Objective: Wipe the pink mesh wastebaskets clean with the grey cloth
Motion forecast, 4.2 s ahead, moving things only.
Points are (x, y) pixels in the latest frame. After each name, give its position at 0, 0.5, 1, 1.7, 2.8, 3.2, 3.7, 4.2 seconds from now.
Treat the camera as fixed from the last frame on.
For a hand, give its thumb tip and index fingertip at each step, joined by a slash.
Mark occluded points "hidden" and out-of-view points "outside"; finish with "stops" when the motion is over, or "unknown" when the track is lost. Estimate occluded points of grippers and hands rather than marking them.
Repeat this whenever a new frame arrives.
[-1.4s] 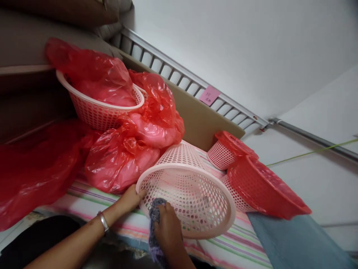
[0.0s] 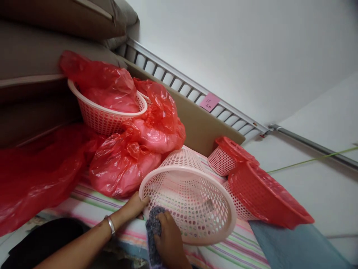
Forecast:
grey cloth: (153, 228) (165, 201) (163, 209) (160, 224) (160, 217) (162, 225) (164, 202) (168, 195)
right hand: (162, 234)/(157, 217) (171, 189)/(169, 184) unknown

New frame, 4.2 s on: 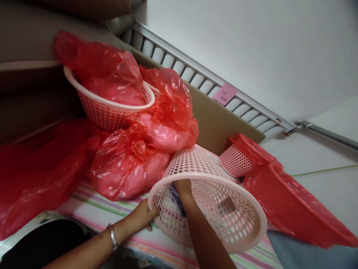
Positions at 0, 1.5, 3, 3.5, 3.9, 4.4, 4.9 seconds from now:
pink mesh wastebasket: (204, 200) (206, 206) (206, 203) (193, 201) (194, 208) (189, 206) (185, 203)
grey cloth: (176, 197) hidden (177, 195) (160, 227) (164, 235) (168, 241) (170, 243)
left hand: (161, 208)/(165, 204) (161, 206)/(167, 207) (163, 208)/(165, 205) (164, 209)/(161, 201) (170, 224)/(164, 220) (172, 230)/(161, 220) (174, 231)/(162, 218)

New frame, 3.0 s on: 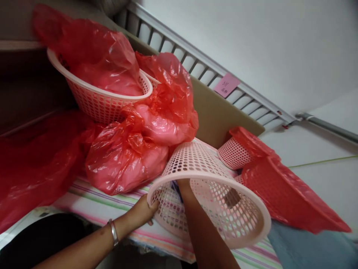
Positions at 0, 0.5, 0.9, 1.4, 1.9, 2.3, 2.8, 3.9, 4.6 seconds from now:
pink mesh wastebasket: (205, 195) (192, 193) (194, 199) (189, 198) (185, 195) (187, 198) (189, 200) stops
grey cloth: (176, 188) (160, 217) (163, 225) (168, 231) (169, 233) (169, 231) (167, 231) (169, 193) (171, 189)
left hand: (162, 200)/(165, 197) (164, 201)/(161, 193) (170, 215)/(164, 211) (172, 221)/(161, 211) (173, 222)/(162, 210) (172, 222)/(162, 211) (169, 219)/(161, 210) (165, 217)/(158, 211) (162, 213)/(156, 210)
right hand: (178, 169)/(175, 166) (167, 222)/(165, 204) (171, 236)/(169, 214) (176, 244)/(171, 223) (176, 244)/(173, 224) (175, 244)/(172, 222) (174, 248)/(170, 224) (174, 201)/(171, 187) (176, 182)/(176, 171)

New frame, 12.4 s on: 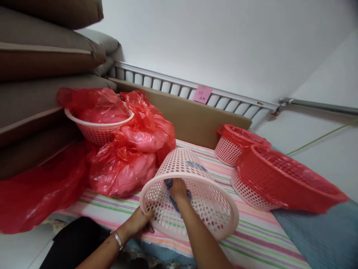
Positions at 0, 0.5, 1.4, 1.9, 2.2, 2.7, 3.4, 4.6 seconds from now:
pink mesh wastebasket: (187, 196) (185, 197) (188, 196) (185, 198) (187, 197) (189, 198) (183, 197) (179, 194)
grey cloth: (168, 210) (162, 229) (170, 193) (160, 229) (165, 203) (171, 191) (157, 222) (156, 203)
left hand: (156, 210)/(156, 211) (156, 211)/(157, 212) (155, 210)/(156, 210) (157, 211)/(156, 210) (156, 210)/(157, 208) (156, 211)/(155, 213) (153, 207)/(153, 213) (149, 206)/(149, 211)

